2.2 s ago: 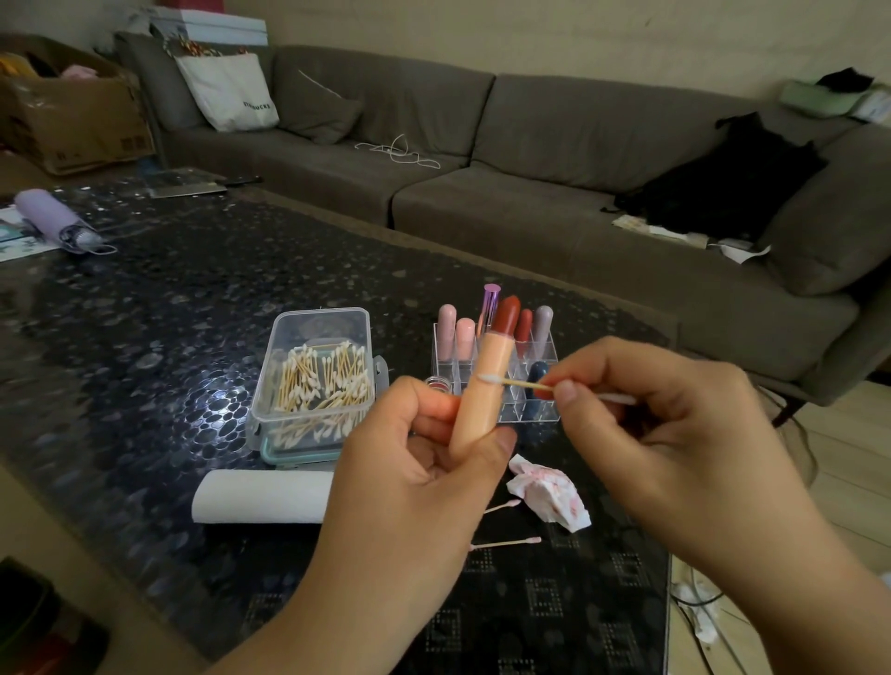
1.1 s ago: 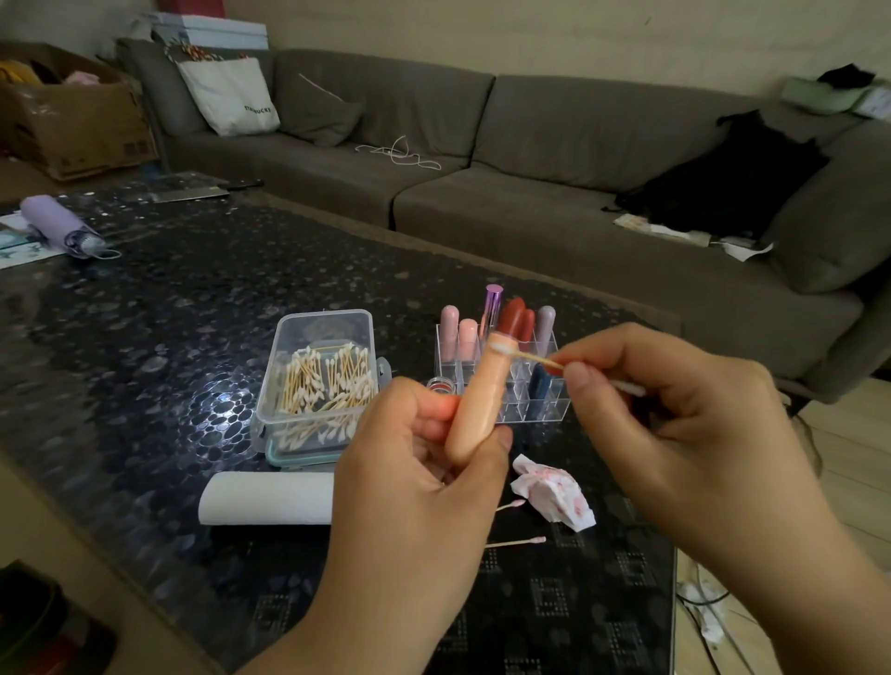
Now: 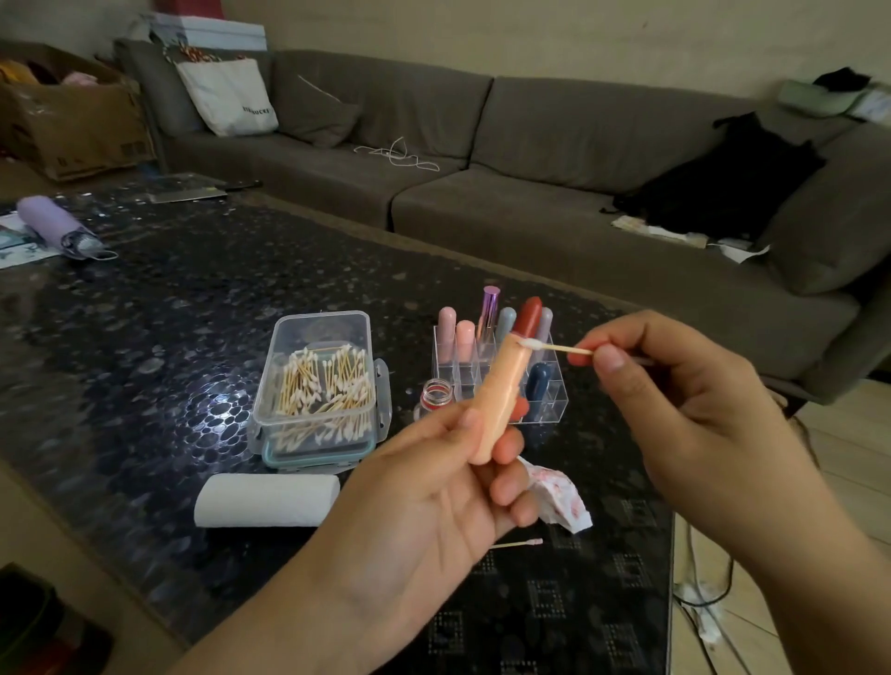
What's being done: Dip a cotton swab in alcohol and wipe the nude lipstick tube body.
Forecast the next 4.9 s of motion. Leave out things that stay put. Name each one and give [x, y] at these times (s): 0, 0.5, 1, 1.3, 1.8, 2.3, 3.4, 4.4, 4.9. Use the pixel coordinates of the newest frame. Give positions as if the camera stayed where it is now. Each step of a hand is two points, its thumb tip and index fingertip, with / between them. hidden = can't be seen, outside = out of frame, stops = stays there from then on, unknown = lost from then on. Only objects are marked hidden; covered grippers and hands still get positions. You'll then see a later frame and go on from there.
nude lipstick tube: [504, 381] [492, 374] [486, 371] [484, 371] [481, 370] [483, 368] [486, 367] [495, 374] [499, 377]
wooden cotton swab: [585, 352] [580, 357] [575, 356] [560, 373] [577, 370] [566, 368] [575, 353] [569, 379] [566, 383]
left hand: [491, 420]/[548, 412] [491, 406]/[512, 434] [492, 406]/[495, 439] [492, 404]/[497, 437] [477, 411]/[510, 414] [489, 399]/[494, 438] [492, 400]/[499, 440] [481, 406]/[538, 419] [524, 409]/[544, 409]
right hand: [596, 355]/[568, 372] [588, 365]/[555, 376] [575, 367]/[549, 377] [565, 379]/[538, 393] [580, 373]/[554, 395] [563, 372]/[541, 401] [579, 358]/[545, 381] [574, 378]/[547, 406] [559, 378]/[549, 412]

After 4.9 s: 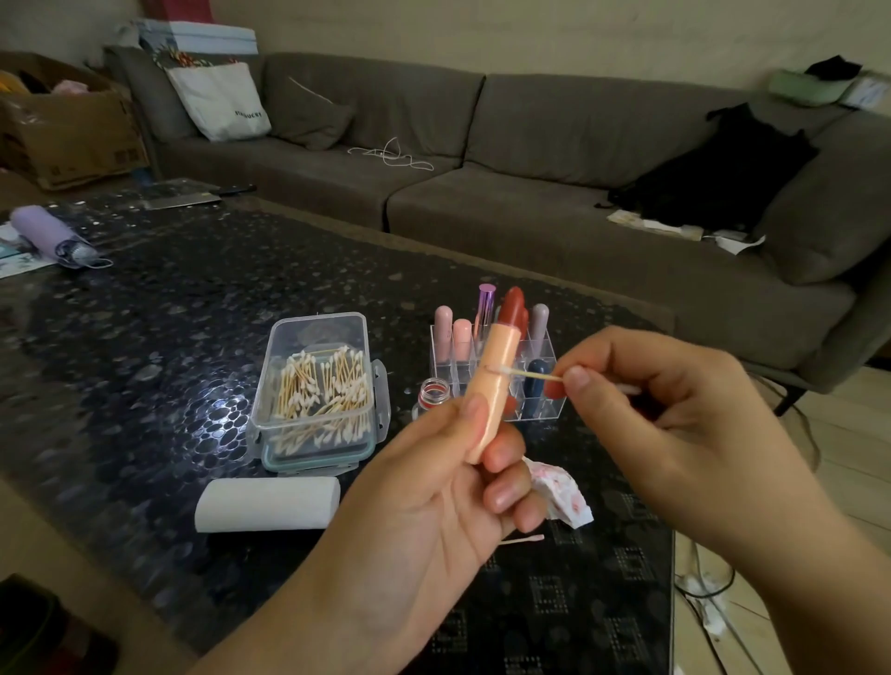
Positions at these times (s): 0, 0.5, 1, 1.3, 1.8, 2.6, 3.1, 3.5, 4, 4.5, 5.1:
wooden cotton swab: [560, 379] [575, 355] [559, 375] [563, 378] [551, 376] [542, 382] [571, 380] [565, 382] [559, 383] [575, 385] [563, 383]
left hand: [518, 405]/[538, 405] [473, 400]/[526, 410] [467, 392]/[520, 402] [477, 403]/[525, 407] [488, 388]/[528, 404] [490, 405]/[543, 407] [508, 420]/[542, 415] [504, 407]/[555, 412] [504, 416]/[550, 421] [517, 427]/[542, 418] [521, 420]/[543, 416]
right hand: [553, 374]/[543, 408] [584, 360]/[551, 384] [555, 377]/[537, 405] [565, 382]/[543, 407] [557, 385]/[537, 385] [548, 398]/[536, 403] [559, 395]/[566, 405] [572, 392]/[554, 395] [566, 397]/[553, 399] [571, 394]/[568, 406] [570, 399]/[559, 407]

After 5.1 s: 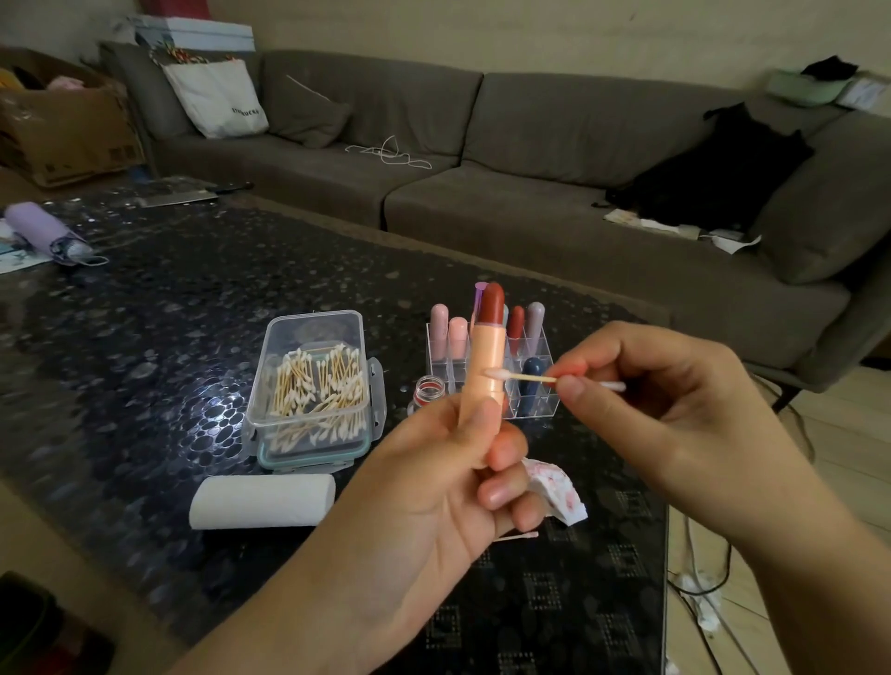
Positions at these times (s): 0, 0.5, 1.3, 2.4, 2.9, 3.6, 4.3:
wooden cotton swab: [554, 380] [573, 381] [579, 379] [556, 385] [542, 385] [547, 383] [557, 381]
left hand: [513, 416]/[534, 413] [489, 405]/[549, 414] [487, 394]/[541, 412] [483, 414]/[498, 389] [486, 404]/[524, 406] [513, 419]/[524, 383] [488, 392]/[530, 391]
right hand: [561, 395]/[550, 404] [574, 389]/[563, 398] [567, 389]/[568, 398] [551, 393]/[546, 420] [541, 381]/[524, 420] [547, 379]/[530, 409] [561, 374]/[542, 391]

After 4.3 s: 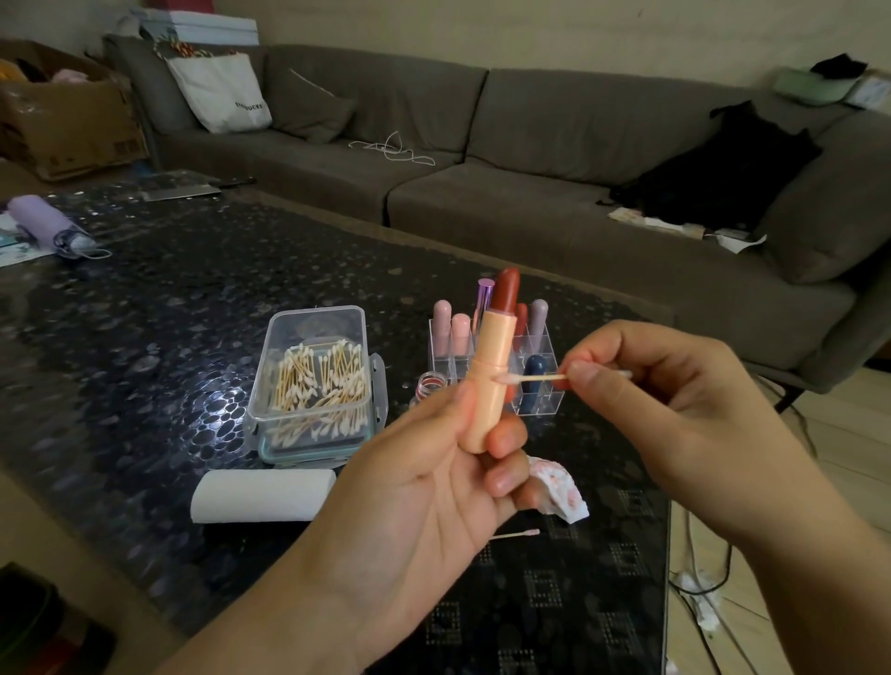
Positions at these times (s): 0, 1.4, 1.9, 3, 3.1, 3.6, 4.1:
nude lipstick tube: [491, 362] [501, 365] [503, 367] [457, 357] [457, 357] [481, 348] [488, 347]
wooden cotton swab: [562, 377] [557, 378] [566, 374] [532, 374] [553, 346] [549, 362] [553, 374]
left hand: [493, 388]/[535, 387] [479, 378]/[546, 410] [502, 412]/[520, 408] [487, 401]/[452, 374] [489, 399]/[454, 376] [482, 363]/[507, 383] [508, 382]/[535, 379]
right hand: [566, 370]/[547, 388] [565, 374]/[550, 405] [575, 368]/[555, 386] [540, 378]/[528, 394] [559, 358]/[542, 373] [555, 365]/[540, 382] [569, 369]/[533, 383]

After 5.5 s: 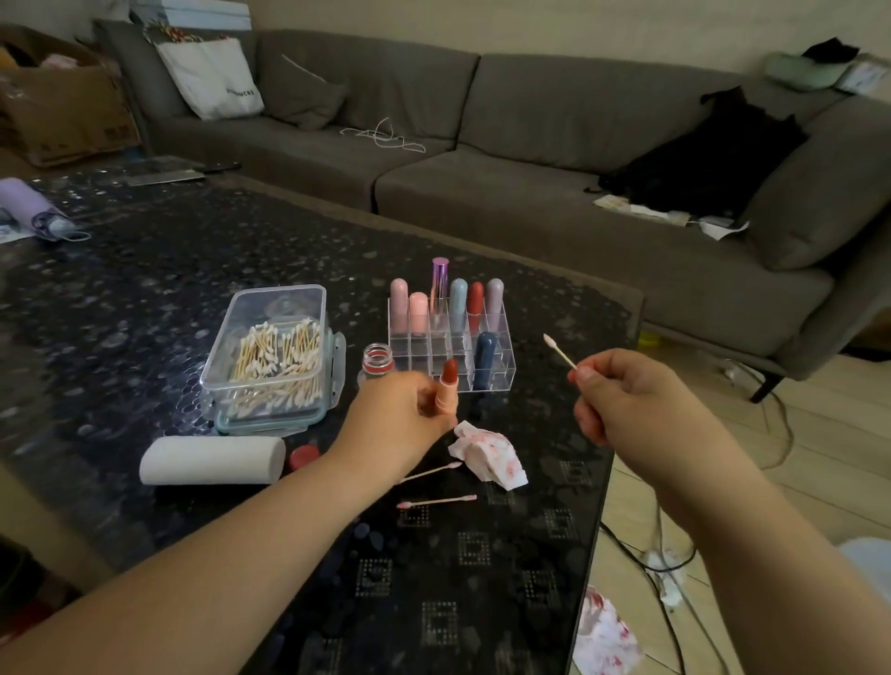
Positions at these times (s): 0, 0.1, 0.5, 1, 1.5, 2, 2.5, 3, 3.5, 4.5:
nude lipstick tube: [447, 392] [443, 398] [435, 408] [435, 413] [426, 409] stops
nude lipstick cap: hidden hidden hidden hidden [376, 442] [360, 405] [364, 419] [373, 421] [378, 422] [335, 414]
wooden cotton swab: [572, 365] [568, 367] [541, 376] [528, 374] [502, 393] [419, 407] [416, 405] [422, 411] [421, 416] [387, 490]
left hand: [454, 408]/[447, 410] [450, 403]/[441, 421] [444, 414]/[431, 441] [434, 439]/[421, 411] [382, 432]/[394, 401] [352, 393]/[391, 394] [370, 414]/[404, 406] [380, 429]/[408, 409] [385, 431]/[407, 408] [352, 419]/[363, 398]
right hand: [576, 364]/[559, 385] [569, 365]/[555, 385] [541, 373]/[529, 393] [535, 374]/[523, 393] [514, 397]/[505, 407] [433, 422]/[420, 418] [432, 419]/[422, 419] [430, 420]/[426, 429] [431, 430]/[427, 440] [390, 475]/[387, 475]

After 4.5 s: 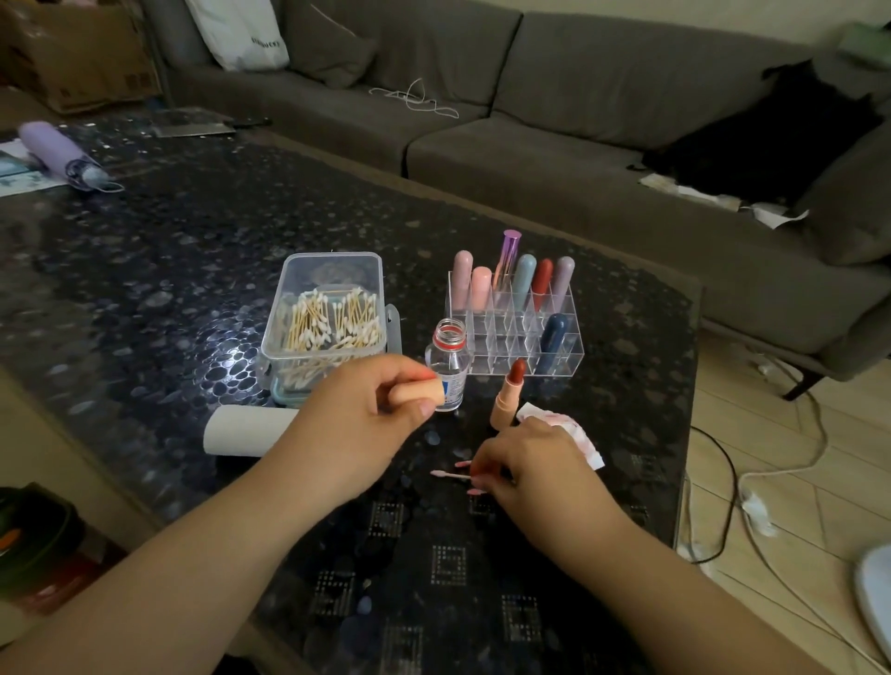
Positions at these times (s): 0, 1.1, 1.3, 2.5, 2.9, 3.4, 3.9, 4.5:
nude lipstick tube: [508, 397] [521, 379] [534, 378] [552, 385] [552, 355] [544, 410] [509, 426] [476, 283]
nude lipstick cap: [416, 394] [463, 403] [473, 409] [484, 408] [485, 397] [485, 387] [483, 396] [488, 252]
left hand: [432, 400]/[449, 379] [551, 429]/[503, 417] [561, 422]/[512, 430] [577, 442]/[559, 414] [521, 362]/[521, 395] [476, 377]/[503, 370] [496, 402]/[500, 377] [420, 278]/[412, 262]
right hand: [463, 460]/[456, 459] [527, 378]/[503, 396] [540, 370]/[517, 398] [575, 351]/[525, 358] [550, 361]/[517, 360] [525, 419]/[512, 400] [490, 437]/[494, 423] [479, 257]/[488, 283]

